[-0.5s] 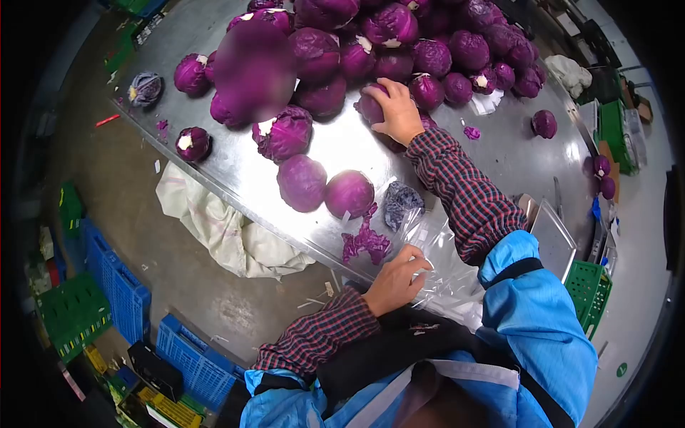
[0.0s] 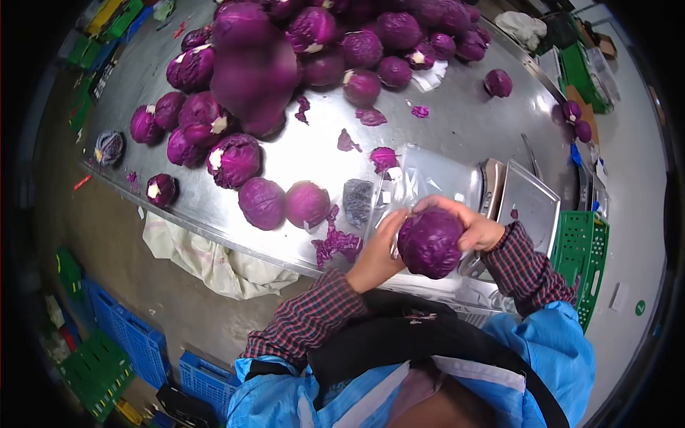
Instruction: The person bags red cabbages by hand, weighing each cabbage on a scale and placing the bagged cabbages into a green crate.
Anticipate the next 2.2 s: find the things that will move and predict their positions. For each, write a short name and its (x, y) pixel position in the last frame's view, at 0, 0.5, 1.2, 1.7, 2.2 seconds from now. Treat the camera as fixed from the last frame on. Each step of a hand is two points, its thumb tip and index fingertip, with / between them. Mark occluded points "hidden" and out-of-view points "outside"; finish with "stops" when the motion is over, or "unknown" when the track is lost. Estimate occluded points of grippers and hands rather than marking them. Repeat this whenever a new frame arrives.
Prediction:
red cabbage: (430, 242) (429, 229) (376, 216) (376, 216) hidden
red cabbage with white stem: (362, 87) (362, 87) (362, 87) (367, 101) (388, 289)
clear plastic bag: (399, 203) (417, 195) (417, 232) (398, 252) (353, 279)
left hand: (403, 250)/(405, 208) (397, 242)/(420, 202) (373, 260)/(402, 247) (369, 270)/(363, 234) (367, 281)/(357, 269)
right hand: (462, 249)/(416, 208) (438, 232)/(441, 204) (424, 154)/(415, 136) (359, 92)/(365, 84) (407, 320)/(360, 272)

